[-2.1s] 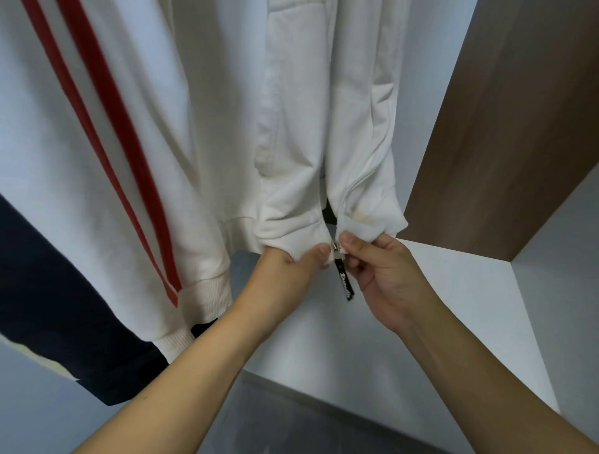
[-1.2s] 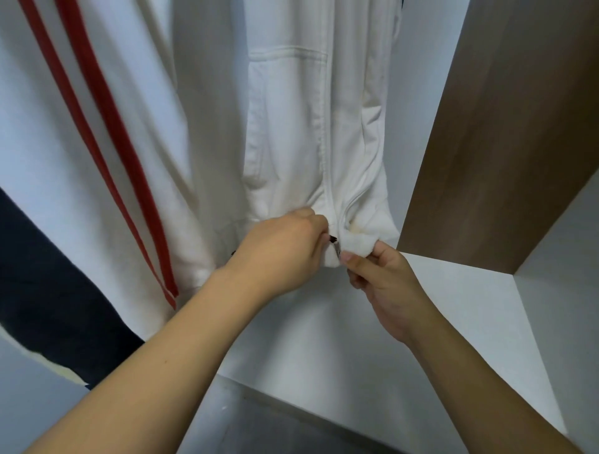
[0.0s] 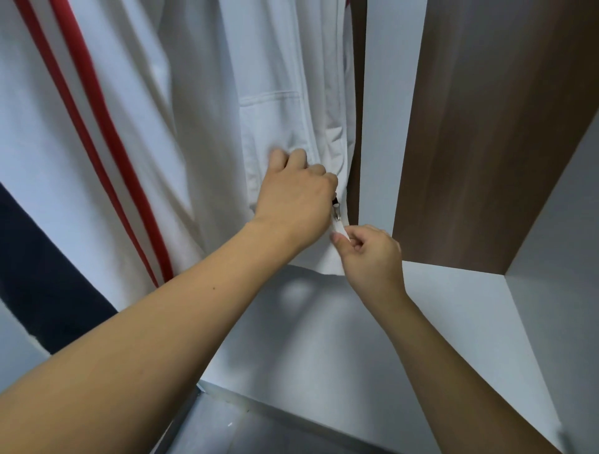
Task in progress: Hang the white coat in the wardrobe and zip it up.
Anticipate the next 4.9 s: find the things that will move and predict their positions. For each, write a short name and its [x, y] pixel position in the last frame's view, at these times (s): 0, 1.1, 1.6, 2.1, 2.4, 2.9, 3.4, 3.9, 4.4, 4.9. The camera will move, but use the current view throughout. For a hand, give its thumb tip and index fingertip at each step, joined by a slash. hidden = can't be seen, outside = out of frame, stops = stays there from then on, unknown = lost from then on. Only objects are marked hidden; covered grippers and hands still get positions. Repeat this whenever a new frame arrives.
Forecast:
white zip-up hooded coat: [295, 112] [311, 130] [311, 116] [301, 100] [297, 107] [296, 104] [298, 85] [295, 82] [292, 76] [307, 95]
left hand: [322, 187]/[320, 190] outside outside outside outside outside outside outside outside unknown
right hand: [337, 232]/[354, 256] [308, 62]/[328, 93] [292, 51]/[310, 67] outside outside outside outside outside outside outside

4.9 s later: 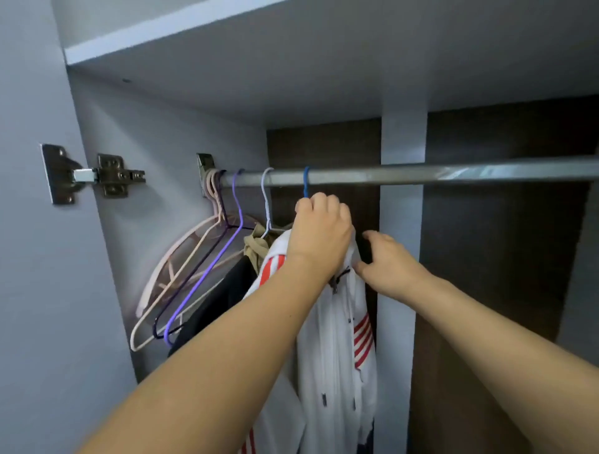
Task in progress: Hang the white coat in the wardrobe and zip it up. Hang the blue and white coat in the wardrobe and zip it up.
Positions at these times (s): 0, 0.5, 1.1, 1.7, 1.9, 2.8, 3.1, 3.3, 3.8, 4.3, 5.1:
white zip-up hooded coat: [335, 356] [339, 374] [349, 364] stops
left hand: [335, 223]/[331, 211] [278, 154]/[281, 135] outside unknown
right hand: [355, 260]/[360, 238] [331, 163]/[333, 147] [141, 213]/[173, 174] unknown

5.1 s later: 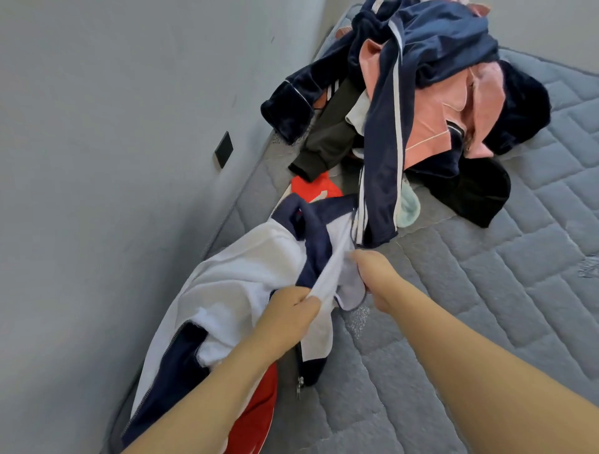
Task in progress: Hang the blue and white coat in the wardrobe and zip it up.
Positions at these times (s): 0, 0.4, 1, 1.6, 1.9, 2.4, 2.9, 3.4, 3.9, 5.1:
navy and white jacket: [267, 276] [278, 292] [388, 286] hidden hidden hidden hidden hidden hidden hidden
left hand: [315, 306]/[301, 309] [232, 259]/[226, 261] [283, 240]/[293, 249] unknown
right hand: [350, 257]/[350, 267] [355, 248]/[352, 258] [595, 179]/[530, 188] unknown

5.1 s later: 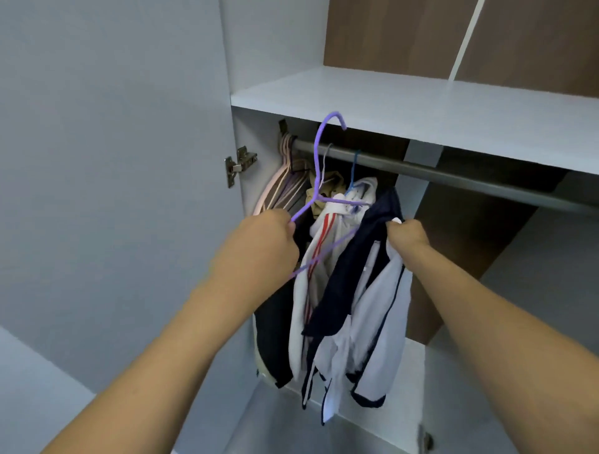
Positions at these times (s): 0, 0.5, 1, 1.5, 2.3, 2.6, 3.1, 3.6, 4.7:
navy and white jacket: [360, 304] [399, 305] [443, 328] [462, 321] [462, 330] [450, 322] [455, 326] [423, 314] [361, 277]
purple hanger: [320, 220] [397, 268] [418, 271] [444, 249] [494, 254] [480, 237] [497, 230] [447, 217] [389, 196]
left hand: [283, 224]/[283, 238] [351, 273]/[353, 286] [401, 264]/[402, 278] [412, 253]/[417, 249] [390, 213]/[402, 218] [468, 202]/[471, 211] [451, 232]/[455, 231] [415, 231]/[415, 234] [368, 222]/[372, 200]
right hand: [391, 220]/[390, 228] [431, 211]/[425, 223] [452, 215]/[455, 227] [503, 205]/[500, 210] [537, 237]/[542, 257] [507, 228]/[509, 247] [516, 231]/[503, 230] [472, 224]/[473, 239] [392, 243]/[386, 241]

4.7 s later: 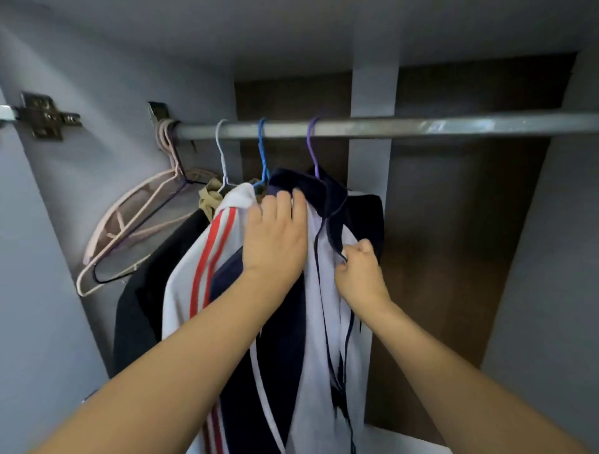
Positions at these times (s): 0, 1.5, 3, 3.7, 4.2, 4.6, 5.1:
navy and white jacket: [304, 328] [292, 355] [292, 398] [294, 412] [300, 422] [298, 419] [297, 426]
left hand: [293, 220]/[293, 183] [339, 440]/[336, 441] outside outside outside outside outside
right hand: [347, 263]/[339, 262] outside outside outside outside outside outside

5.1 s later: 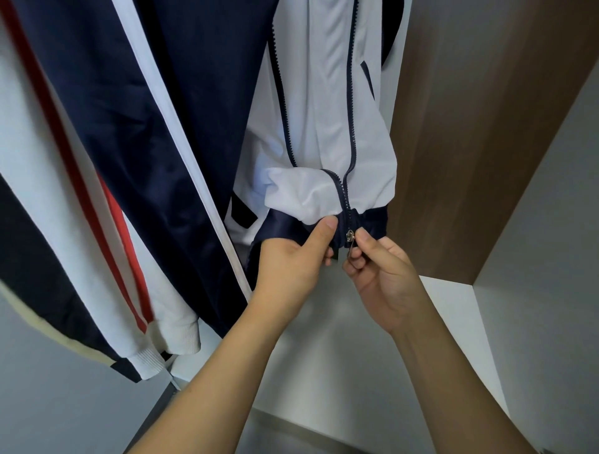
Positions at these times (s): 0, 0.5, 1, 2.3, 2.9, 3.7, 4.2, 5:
navy and white jacket: [262, 126] [266, 131] [268, 124] [269, 106] [261, 74] [260, 5] outside outside
left hand: [332, 218]/[330, 230] [334, 240]/[300, 279] [354, 256]/[330, 258] [318, 178]/[308, 198] [344, 141]/[337, 150] outside outside unknown
right hand: [357, 231]/[371, 247] [356, 233]/[365, 249] [362, 227]/[359, 237] [352, 237]/[359, 249] [342, 205]/[370, 223] [324, 31]/[352, 40] outside outside

